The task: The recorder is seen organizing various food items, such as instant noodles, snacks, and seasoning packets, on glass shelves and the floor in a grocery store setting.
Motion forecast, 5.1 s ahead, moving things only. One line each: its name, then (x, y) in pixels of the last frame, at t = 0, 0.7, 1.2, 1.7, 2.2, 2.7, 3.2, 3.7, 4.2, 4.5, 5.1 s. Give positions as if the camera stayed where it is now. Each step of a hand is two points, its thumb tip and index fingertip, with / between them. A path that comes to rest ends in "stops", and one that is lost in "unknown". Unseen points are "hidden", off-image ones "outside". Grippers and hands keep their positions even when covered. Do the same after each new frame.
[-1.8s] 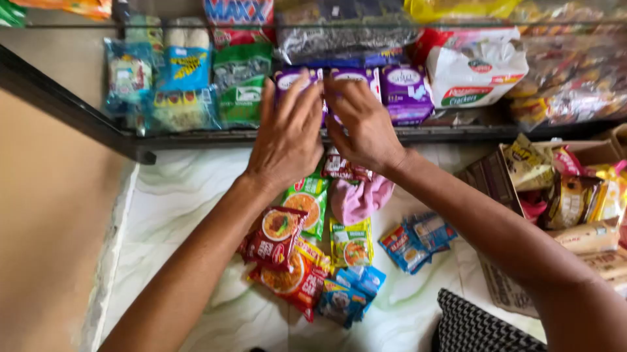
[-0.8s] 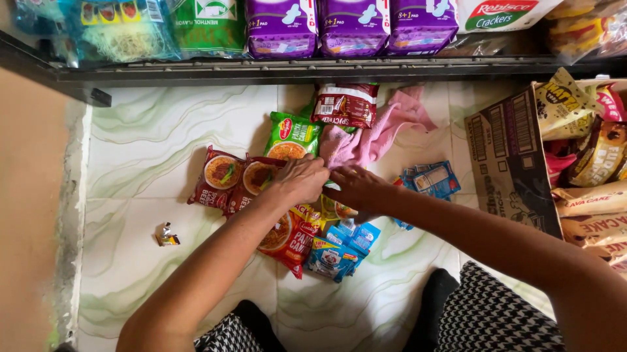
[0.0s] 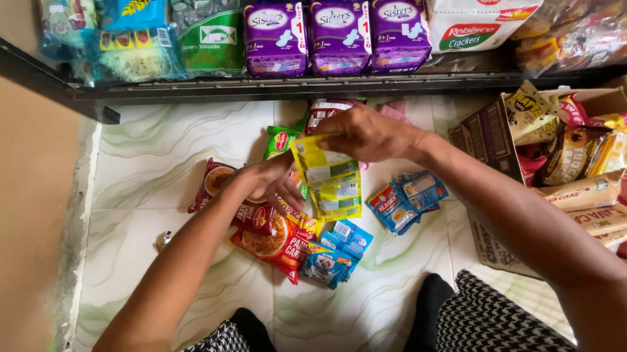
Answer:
yellow Knorr seasoning sachet strip: (329, 176) (322, 183) (331, 157) (349, 135) (350, 16) (349, 35) (365, 42) (339, 43) (355, 19) (333, 44) (305, 16)
left hand: (301, 145)/(313, 179) (312, 141)/(313, 105) (311, 98)/(314, 84) (304, 31)/(313, 18) unknown
right hand: (325, 147)/(313, 142) (346, 117)/(362, 153) (339, 121)/(329, 117) outside/(391, 31) unknown

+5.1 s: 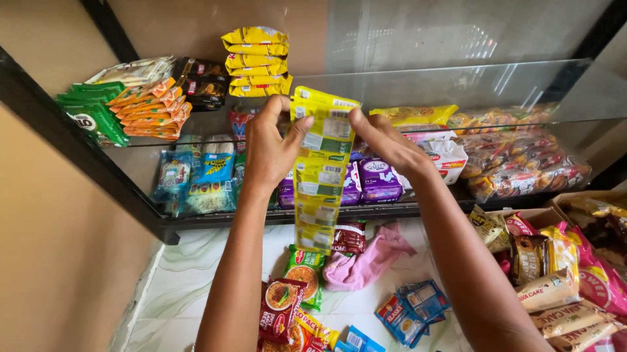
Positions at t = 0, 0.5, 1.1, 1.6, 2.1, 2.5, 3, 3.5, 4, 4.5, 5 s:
yellow Knorr seasoning sachet strip: (321, 166) (341, 164) (313, 161) (316, 168) (317, 157) (332, 155) (343, 146) (343, 120) (337, 122) (334, 117) (346, 106)
left hand: (312, 117)/(298, 114) (285, 122)/(294, 166) (275, 117)/(316, 137) (312, 147)/(312, 129) (319, 130)/(293, 120) (322, 119)/(310, 110) (303, 124)/(301, 156) (302, 133)/(319, 156) (289, 102)/(307, 102) (315, 111)/(294, 64) (328, 105)/(284, 68)
right hand: (356, 116)/(348, 130) (344, 107)/(339, 101) (319, 155)/(308, 135) (352, 130)/(333, 115) (331, 126)/(330, 123) (347, 103)/(355, 85) (362, 98)/(361, 104) (364, 87)/(361, 90) (355, 94)/(352, 98) (355, 97)/(358, 64) (372, 89)/(366, 85)

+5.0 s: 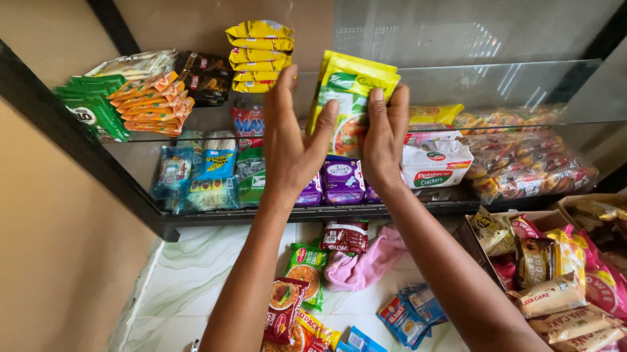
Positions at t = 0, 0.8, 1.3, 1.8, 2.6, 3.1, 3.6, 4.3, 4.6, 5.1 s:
yellow Knorr seasoning sachet strip: (351, 106) (309, 120) (316, 135) (298, 119) (267, 110) (221, 112) (228, 116) (250, 126) (261, 132) (265, 164)
left hand: (333, 104)/(290, 66) (292, 98)/(264, 74) (298, 133)/(282, 116) (283, 128)/(268, 102) (257, 126)/(248, 106) (226, 141)/(199, 112) (225, 142)/(209, 122) (232, 124)/(238, 122) (255, 130)/(237, 108) (269, 166)/(263, 130)
right hand: (377, 89)/(371, 85) (340, 114)/(337, 91) (342, 131)/(344, 108) (320, 120)/(322, 106) (293, 128)/(282, 109) (249, 134)/(238, 112) (254, 121)/(256, 111) (277, 131)/(283, 98) (286, 145)/(283, 123) (284, 173)/(280, 113)

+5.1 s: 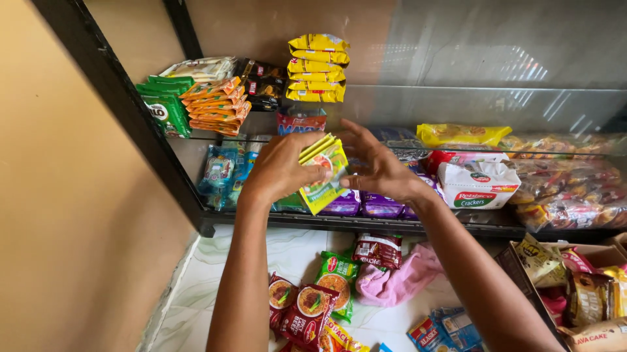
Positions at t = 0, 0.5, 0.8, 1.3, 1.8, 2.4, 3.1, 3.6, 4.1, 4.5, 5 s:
yellow Knorr seasoning sachet strip: (323, 172) (343, 142) (333, 162) (310, 122) (284, 117) (273, 116) (267, 112) (273, 126) hidden hidden hidden
left hand: (327, 175)/(322, 138) (330, 162)/(325, 139) (318, 168)/(322, 152) (277, 129)/(270, 121) (292, 155)/(283, 127) (282, 160)/(271, 127) (291, 149)/(278, 115) (352, 205)/(355, 192) (358, 249)/(361, 252) (355, 258)/(357, 259) (345, 273)/(344, 268)
right hand: (341, 183)/(340, 121) (349, 147)/(360, 121) (358, 149)/(351, 138) (332, 124)/(340, 108) (301, 113)/(312, 98) (293, 135)/(292, 109) (299, 144)/(287, 111) (362, 198)/(355, 188) (370, 249)/(366, 244) (367, 262)/(368, 257) (352, 285)/(357, 280)

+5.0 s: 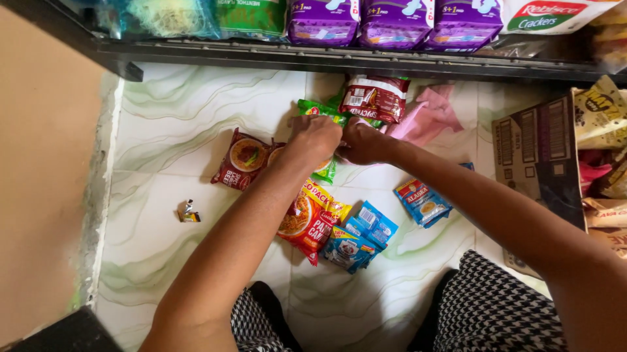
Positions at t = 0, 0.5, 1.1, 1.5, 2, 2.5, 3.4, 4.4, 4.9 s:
dark red spicy beef noodle packet: (276, 156) (276, 156) (318, 167) (318, 124) (330, 90) (347, 80) (342, 77) (340, 60) outside
left hand: (328, 146)/(327, 138) (301, 139)/(304, 130) (317, 160)/(308, 128) (306, 114)/(302, 107) (280, 45)/(283, 58) (307, 41)/(313, 46) (283, 35)/(290, 64) (307, 16)/(326, 40) outside
right hand: (337, 157)/(343, 150) (295, 164)/(296, 160) (325, 143)/(318, 120) (338, 133)/(335, 101) (372, 67)/(360, 73) (402, 48)/(383, 57) (402, 32)/(382, 51) (346, 56)/(353, 48) outside

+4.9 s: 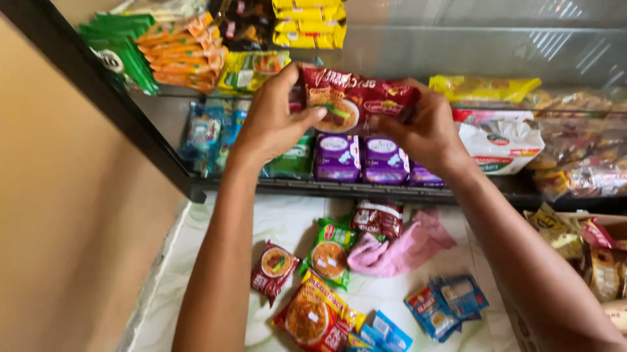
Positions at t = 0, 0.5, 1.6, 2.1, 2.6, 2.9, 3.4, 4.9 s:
dark red spicy beef noodle packet: (355, 103) (327, 44) (300, 45) (296, 44) hidden hidden hidden hidden
dark red spicy beef noodle packet: (274, 270) (274, 270) (274, 270) (274, 270) (274, 270) (274, 270) (278, 260) (312, 224)
left hand: (324, 112)/(317, 74) (295, 41)/(289, 10) (282, 53)/(267, 23) (266, 57)/(265, 27) (289, 150)/(290, 126) (276, 246)/(268, 221) (274, 275)/(267, 254) (279, 230)/(274, 227)
right hand: (373, 120)/(377, 95) (350, 54)/(356, 36) (321, 60)/(324, 49) (335, 63)/(338, 58) (301, 142)/(297, 132) (286, 225)/(279, 217) (284, 249)/(285, 241) (339, 202)/(338, 208)

